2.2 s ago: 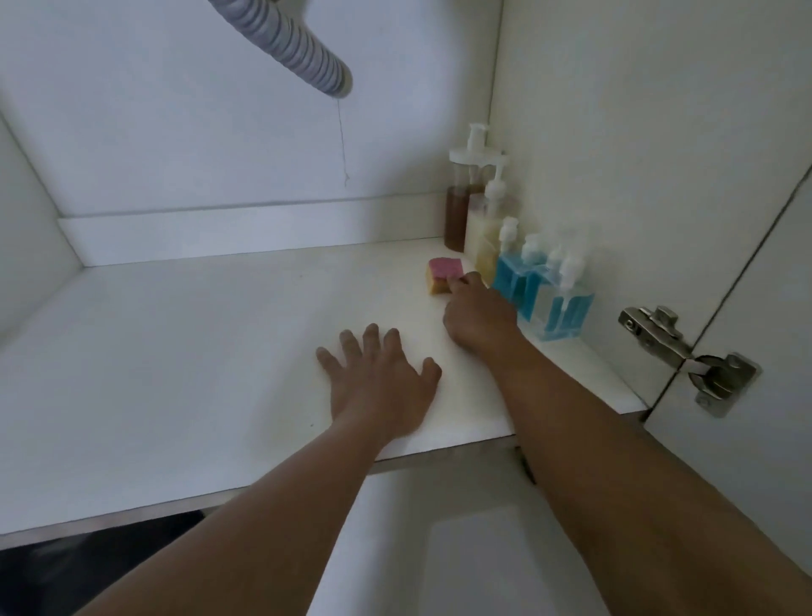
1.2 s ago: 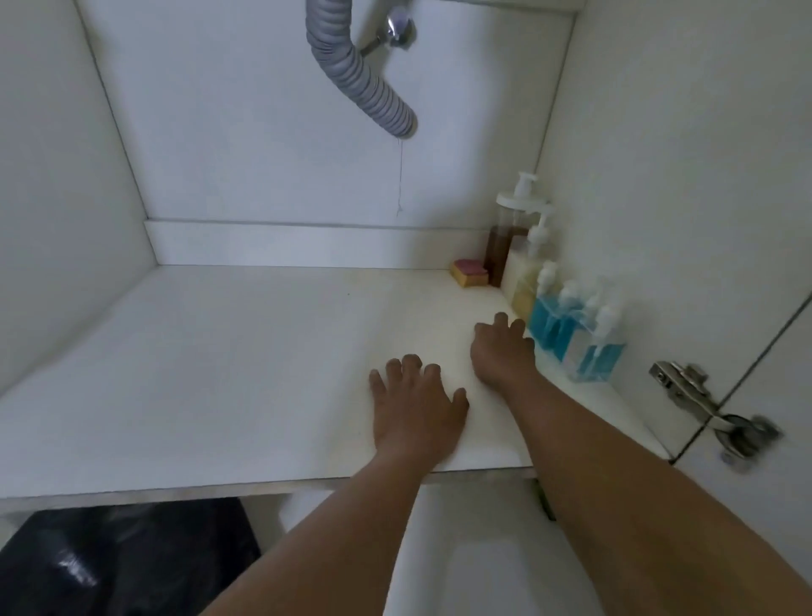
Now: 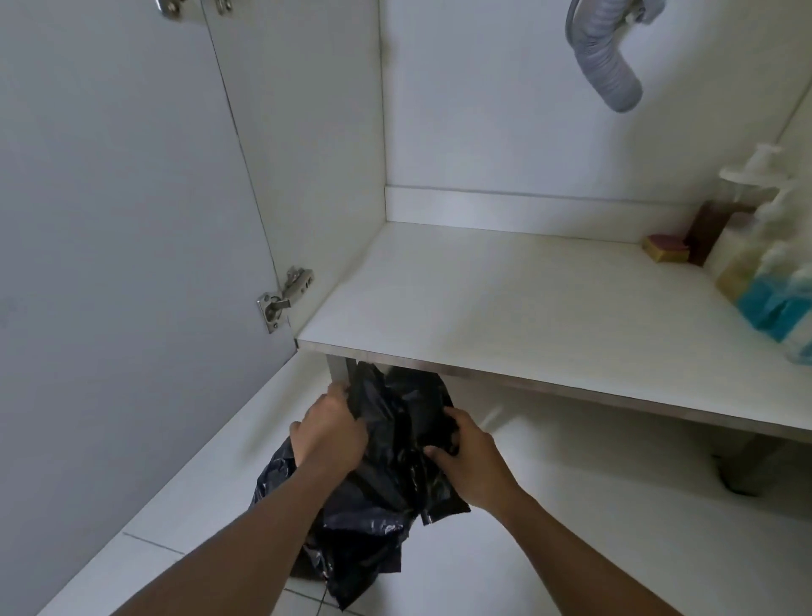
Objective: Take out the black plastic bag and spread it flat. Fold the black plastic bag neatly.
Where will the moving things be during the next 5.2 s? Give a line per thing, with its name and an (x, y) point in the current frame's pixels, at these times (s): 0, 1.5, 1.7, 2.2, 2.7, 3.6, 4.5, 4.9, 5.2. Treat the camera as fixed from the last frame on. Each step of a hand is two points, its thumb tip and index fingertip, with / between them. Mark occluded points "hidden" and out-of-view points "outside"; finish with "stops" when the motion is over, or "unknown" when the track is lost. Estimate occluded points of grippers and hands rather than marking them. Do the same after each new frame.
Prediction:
bunch of black plastic bags: (368, 483) (383, 471) (369, 480) (322, 505) (294, 458) stops
black plastic bag: hidden hidden hidden (429, 345) (481, 478) outside (617, 608) (624, 612) (627, 613)
left hand: (360, 412)/(347, 388) (453, 369)/(397, 345) (396, 322)/(394, 317) (375, 274)/(389, 272) (528, 411)/(517, 435) (622, 613)/(592, 521) outside/(557, 586) outside/(558, 600) outside/(559, 600)
right hand: (420, 443)/(437, 408) (464, 286)/(425, 283) (496, 288)/(462, 288) (443, 407)/(448, 416) (592, 399)/(527, 397) (727, 579)/(775, 539) (619, 615)/(641, 572) outside outside

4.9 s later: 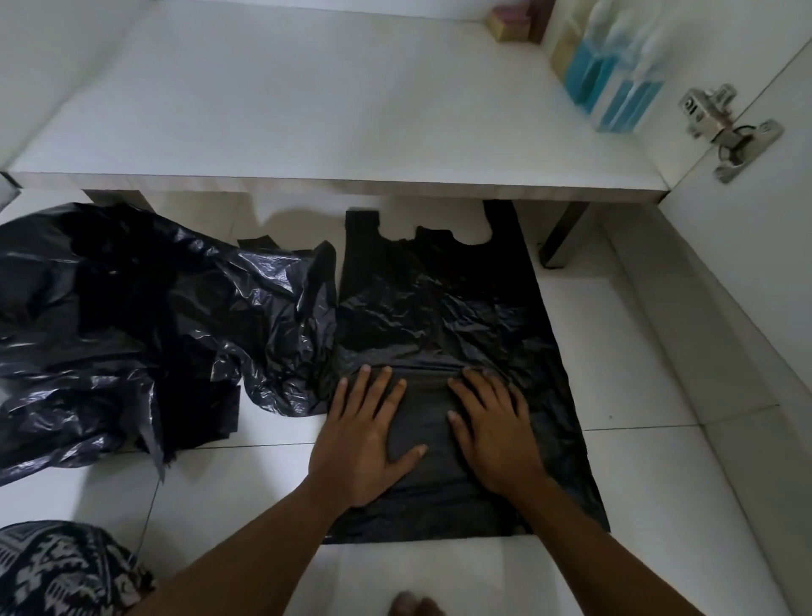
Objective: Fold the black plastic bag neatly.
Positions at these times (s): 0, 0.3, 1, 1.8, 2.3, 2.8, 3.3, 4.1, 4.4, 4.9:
black plastic bag: (450, 375) (453, 376) (442, 371) (447, 368) (444, 368) (442, 363) (443, 363) (438, 369) (439, 359) (440, 369)
left hand: (421, 441)/(400, 382) (425, 443)/(401, 382) (420, 335)/(404, 304) (432, 342)/(411, 289) (431, 341)/(410, 290) (431, 342)/(410, 291) (430, 342)/(410, 290) (427, 338)/(401, 292) (415, 331)/(398, 299) (408, 393)/(391, 348)
right hand: (453, 411)/(454, 383) (536, 399)/(543, 372) (435, 335)/(433, 322) (383, 208)/(382, 216) (384, 215)/(387, 223) (370, 203)/(375, 218) (377, 221)/(368, 213) (450, 301)/(443, 292) (440, 316)/(441, 305) (485, 336)/(488, 315)

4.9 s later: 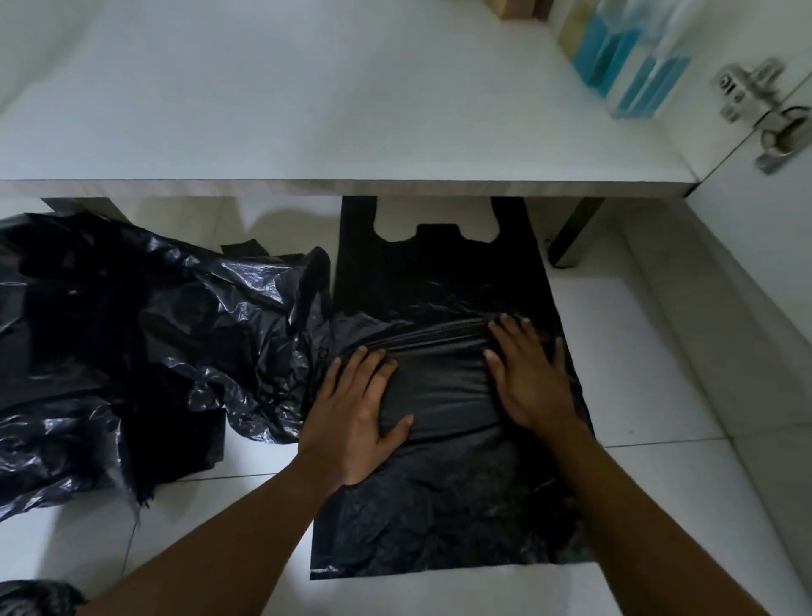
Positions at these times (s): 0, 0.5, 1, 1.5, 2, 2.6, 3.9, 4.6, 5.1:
black plastic bag: (260, 337) (260, 337) (260, 337) (259, 325) (231, 275) (353, 285) (437, 379) (453, 385) (451, 383)
left hand: (410, 414)/(390, 362) (412, 447)/(397, 363) (425, 478)/(401, 411) (290, 378)/(246, 386) (209, 326)/(203, 319) (238, 288)/(250, 301) (357, 372)/(346, 356) (365, 447)/(350, 396) (430, 475)/(408, 416)
right hand: (492, 348)/(495, 322) (438, 435)/(438, 411) (574, 409)/(576, 395) (305, 325)/(329, 281) (292, 235)/(288, 234) (449, 261)/(463, 200) (480, 369)/(494, 324) (561, 427)/(587, 361) (479, 443)/(490, 412)

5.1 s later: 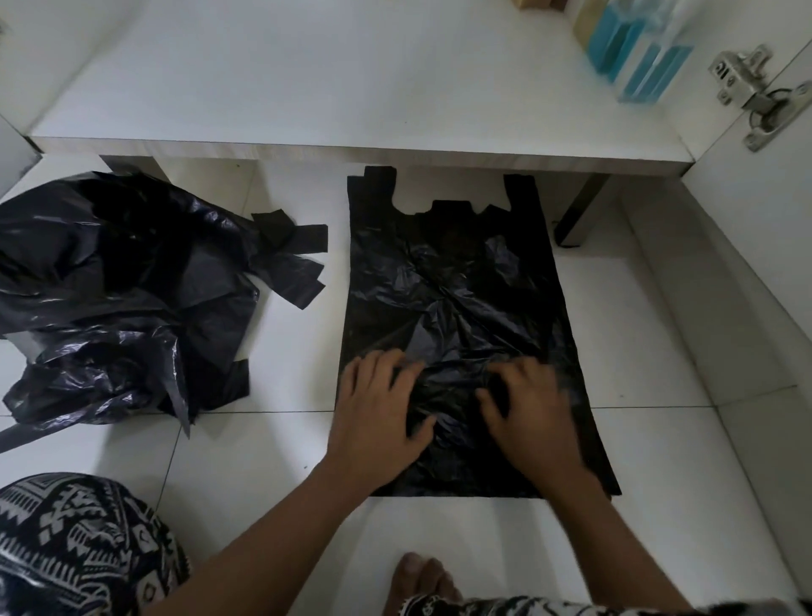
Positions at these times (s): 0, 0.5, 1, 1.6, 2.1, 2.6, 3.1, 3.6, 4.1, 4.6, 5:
left hand: (434, 415)/(417, 365) (436, 446)/(412, 384) (450, 415)/(418, 359) (448, 359)/(416, 314) (453, 363)/(421, 304) (454, 362)/(421, 304) (454, 361)/(422, 302) (437, 304)/(414, 278) (417, 300)/(396, 268) (416, 301)/(396, 269) (406, 290)/(387, 284)
right hand: (480, 392)/(491, 367) (443, 413)/(453, 379) (555, 390)/(573, 362) (463, 315)/(466, 306) (514, 212)/(522, 180) (518, 183)/(531, 187) (504, 188)/(514, 192) (468, 255)/(492, 235) (408, 236)/(404, 227) (382, 189)/(381, 172) (429, 370)/(432, 369)

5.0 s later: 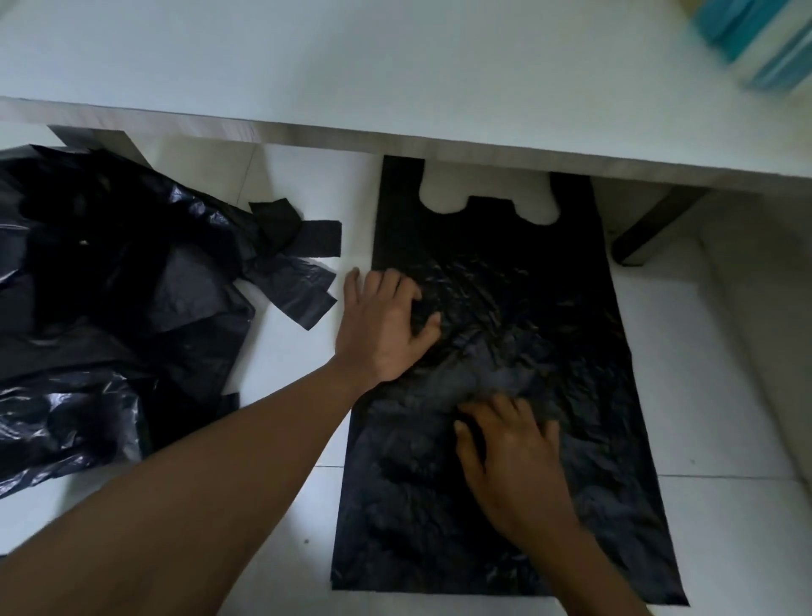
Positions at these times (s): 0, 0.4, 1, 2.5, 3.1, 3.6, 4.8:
bunch of black plastic bags: (114, 305) (114, 305) (114, 305) (76, 337) (36, 357) (23, 377) (5, 359)
black plastic bag: (495, 381) (510, 405) (505, 414) (468, 380) stops
black plastic bag: hidden hidden hidden (166, 343) (90, 286) (69, 330) (216, 307)
left hand: (436, 314)/(411, 302) (420, 467)/(408, 413) (444, 476)/(411, 400) (116, 327)/(60, 269) outside (9, 271)/outside (74, 225)/outside
right hand: (465, 425)/(465, 418) (449, 445)/(448, 413) (550, 395)/(551, 369) (143, 300)/(134, 252) (211, 384)/(179, 307) (60, 331)/(101, 304) (194, 169)/(182, 151)

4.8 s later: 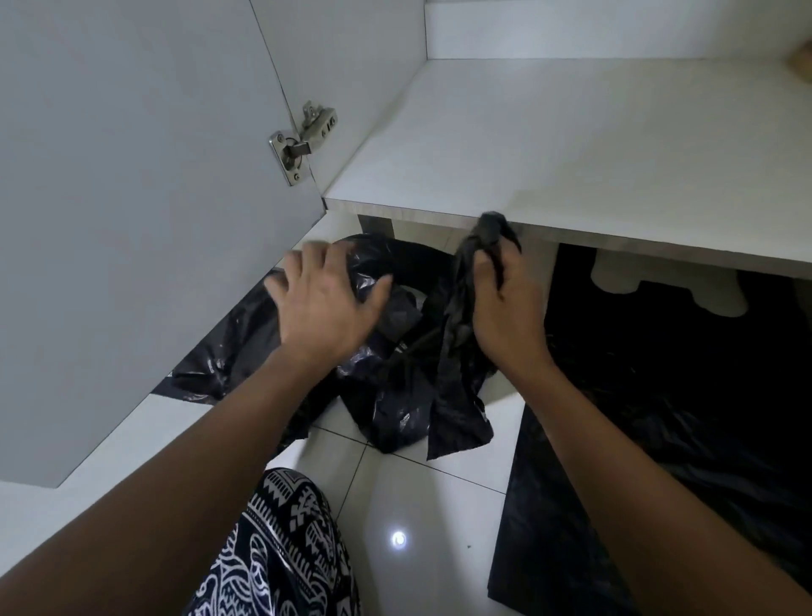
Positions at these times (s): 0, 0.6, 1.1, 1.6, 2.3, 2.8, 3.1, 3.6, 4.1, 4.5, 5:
bunch of black plastic bags: (298, 349) (311, 337) stops
black plastic bag: (463, 337) (447, 373) (590, 443) (669, 453) (672, 470) (672, 474) (671, 473) (670, 473) (666, 475) (660, 461) (664, 466)
left hand: (395, 276)/(350, 246) (370, 264)/(429, 285) (463, 347)/(445, 336) (576, 372)/(561, 340) (579, 453)/(560, 387) (660, 608)/(610, 505) outside/(610, 503) outside/(615, 507) (610, 454)/(598, 409) (617, 461)/(598, 410) (635, 390)/(614, 353)
right hand: (475, 251)/(466, 240) (517, 298)/(488, 313) (639, 342)/(642, 331) (750, 420)/outside (800, 547)/outside (675, 569)/(691, 530) (693, 572)/(706, 535) outside (704, 482)/(694, 460) (778, 469)/(784, 449) (713, 400)/(712, 389)

